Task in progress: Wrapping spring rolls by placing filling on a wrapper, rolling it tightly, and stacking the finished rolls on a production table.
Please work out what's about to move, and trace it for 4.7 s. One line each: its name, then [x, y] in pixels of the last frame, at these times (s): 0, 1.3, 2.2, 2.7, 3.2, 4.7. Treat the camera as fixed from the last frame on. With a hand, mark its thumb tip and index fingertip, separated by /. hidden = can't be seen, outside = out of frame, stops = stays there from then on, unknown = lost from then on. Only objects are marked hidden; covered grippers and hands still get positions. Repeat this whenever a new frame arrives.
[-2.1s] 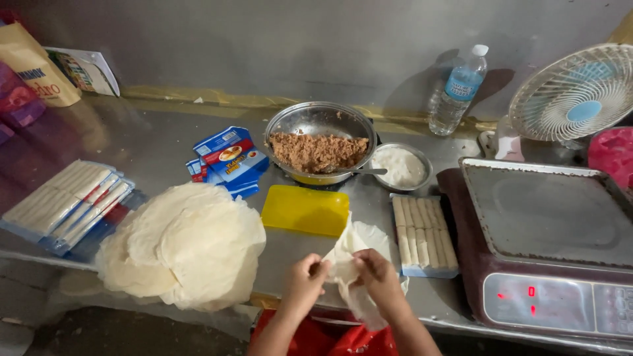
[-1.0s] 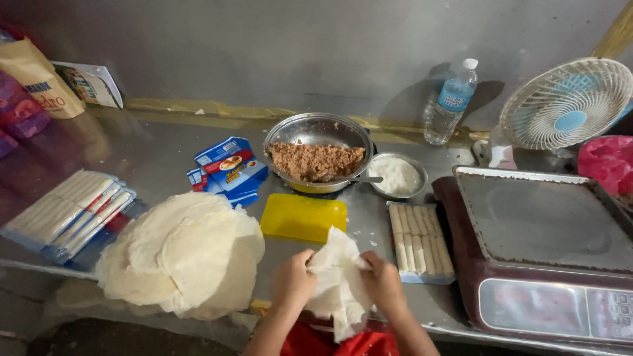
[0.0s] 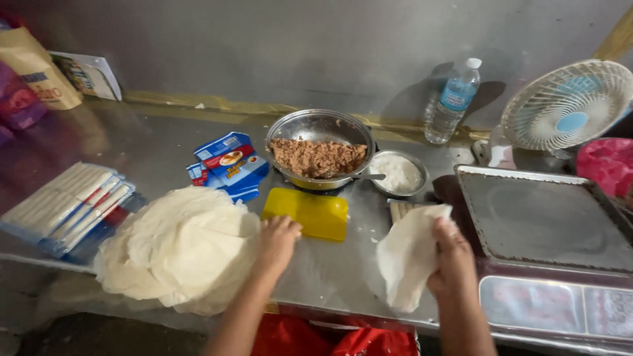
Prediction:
thin white spring roll wrapper: [409, 255] [344, 271] [355, 277] stops
yellow plastic board: [306, 214] [287, 214] stops
metal fork: [367, 176] [367, 176] [348, 161] [343, 161] [382, 205] [386, 285]
left hand: [294, 234]/[299, 225] [345, 313]/[353, 299] [343, 325]/[353, 309] [356, 317]/[356, 306] [347, 313]/[349, 305] [355, 318]/[354, 319]
right hand: [440, 220]/[431, 219] [349, 257]/[357, 232] [366, 161]/[363, 161] [353, 170]/[350, 178] [403, 207]/[409, 218] [422, 303]/[402, 294]

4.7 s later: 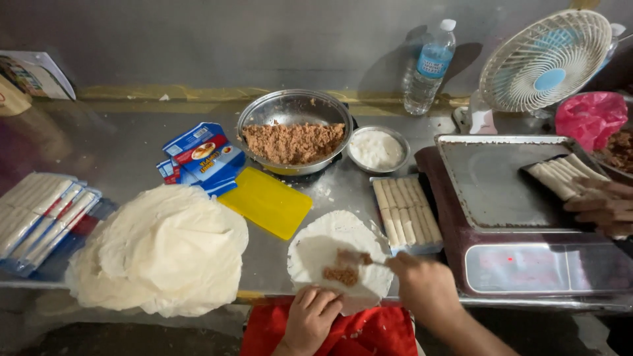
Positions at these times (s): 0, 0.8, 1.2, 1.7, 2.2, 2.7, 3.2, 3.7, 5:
thin white spring roll wrapper: [339, 259] [339, 259] [339, 259] [339, 259] [339, 259] [342, 260] [341, 238] [340, 250] [334, 249]
metal fork: [372, 262] [369, 277] [372, 280] [374, 269] [366, 223] [320, 157] [349, 160] stops
left hand: [343, 299]/[341, 300] [341, 298]/[338, 306] [344, 298]/[341, 300] [340, 298]/[342, 301] [342, 297]/[344, 296] [332, 302]/[343, 292] [325, 250]/[340, 222] [351, 275]/[352, 273] [333, 281]/[336, 269]
right hand: [408, 276]/[388, 269] [395, 299]/[383, 280] [396, 299]/[385, 283] [399, 298]/[388, 281] [391, 239]/[377, 227] [345, 170]/[322, 154] [350, 258]/[341, 249] [368, 288]/[367, 278] [341, 283]/[341, 249]

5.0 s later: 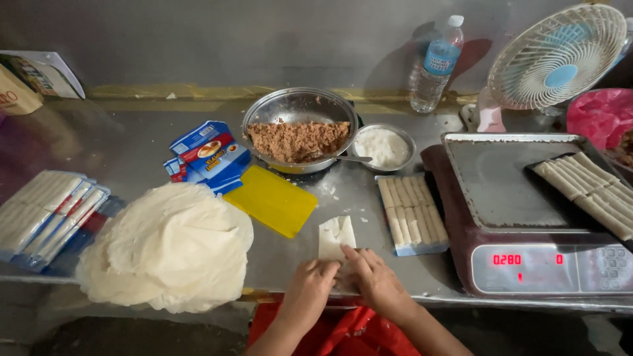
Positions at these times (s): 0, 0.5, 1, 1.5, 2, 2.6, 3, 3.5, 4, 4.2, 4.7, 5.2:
thin white spring roll wrapper: [336, 247] [338, 243] [338, 244] [335, 239] [341, 241] [339, 236] [338, 231] [343, 240] [347, 257] [344, 247] [469, 287] [383, 320]
plastic pack of spring rolls: [411, 213] [411, 213] [411, 213] [411, 213] [411, 213] [411, 213] [411, 213] [411, 213] [411, 213] [411, 213] [408, 211] [370, 250]
left hand: [335, 279]/[339, 267] [337, 278]/[340, 273] [336, 260]/[331, 257] [324, 253]/[327, 251] [328, 243]/[328, 246] [328, 242]/[333, 235] [323, 228]/[328, 230] [334, 246]/[336, 242] [320, 230]/[327, 225] [317, 218]/[325, 210] [385, 246]/[389, 245] [344, 289]/[341, 297]
right hand: [344, 280]/[344, 247] [347, 278]/[349, 246] [352, 270]/[343, 263] [343, 257]/[334, 253] [358, 240]/[352, 242] [354, 254]/[347, 241] [350, 242]/[347, 232] [350, 250]/[346, 241] [345, 274]/[340, 250] [348, 261]/[342, 239] [464, 291]/[468, 278] [387, 320]/[381, 282]

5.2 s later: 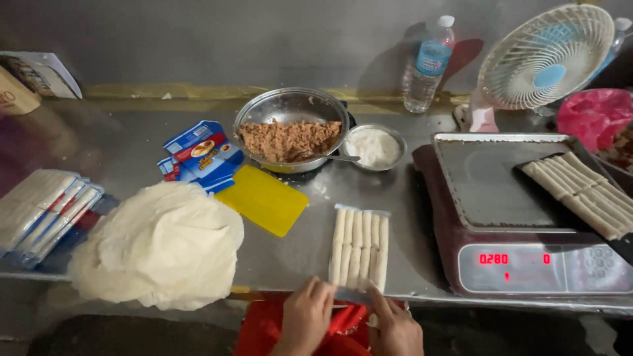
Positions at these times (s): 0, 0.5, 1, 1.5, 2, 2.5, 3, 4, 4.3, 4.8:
thin white spring roll wrapper: [373, 320] [374, 313] [374, 305] [393, 336] [395, 313] [373, 303] [381, 297] hidden hidden hidden
short spring roll: hidden hidden hidden hidden [255, 216] [261, 194] stops
left hand: [333, 289]/[329, 297] [378, 286]/[368, 255] [360, 293]/[342, 253] [370, 311]/[385, 291] [267, 223]/[245, 202] [366, 312]/[367, 298] [363, 294]/[357, 285] [366, 286]/[367, 255] [365, 287]/[361, 257] [376, 274]/[364, 258]
right hand: [376, 320]/[370, 282] [393, 314]/[395, 274] [372, 301]/[377, 292] [376, 332]/[382, 318] [386, 316]/[369, 302] [388, 319]/[386, 289] [390, 315]/[394, 317] [392, 285]/[385, 269] [395, 281]/[387, 274] [392, 294]/[393, 299]

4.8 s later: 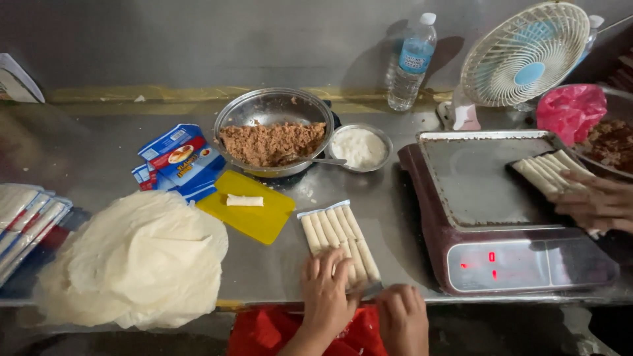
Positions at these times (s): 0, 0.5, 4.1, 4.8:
plastic pack of spring rolls: [339, 248] [337, 251] [372, 235] [383, 215]
left hand: [365, 278]/[352, 263] [335, 300]/[330, 295] [329, 330]/[330, 329] [137, 226]/[142, 227]
right hand: [381, 297]/[383, 302] [390, 295]/[374, 271] [377, 253]/[385, 226] [371, 237]/[389, 211]

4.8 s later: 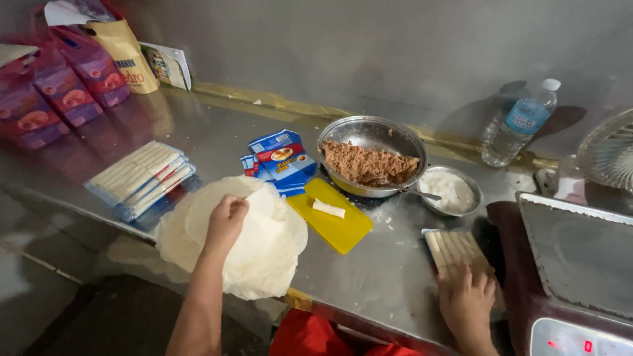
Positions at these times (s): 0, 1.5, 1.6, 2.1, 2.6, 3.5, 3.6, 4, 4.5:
metal fork: [421, 194] [421, 194] [421, 194] [421, 194] [421, 194] [395, 168] [394, 169] [393, 174] [405, 295]
thin white spring roll wrapper: [259, 222] [402, 296] [398, 304] [389, 286] [379, 293] stops
left hand: [244, 203]/[246, 205] [369, 284]/[370, 281] [373, 260]/[369, 252] [364, 315]/[370, 307] [344, 312]/[363, 304] [354, 325]/[360, 312] [352, 326]/[362, 308] [352, 325]/[360, 315] [360, 317]/[364, 319]
right hand: [441, 279]/[466, 259] [452, 283]/[451, 290] [444, 275]/[440, 277] [455, 219]/[437, 206] [377, 263]/[379, 236] [406, 170]/[407, 172] [408, 173]/[406, 176] [413, 176]/[397, 185] [438, 297]/[418, 302]

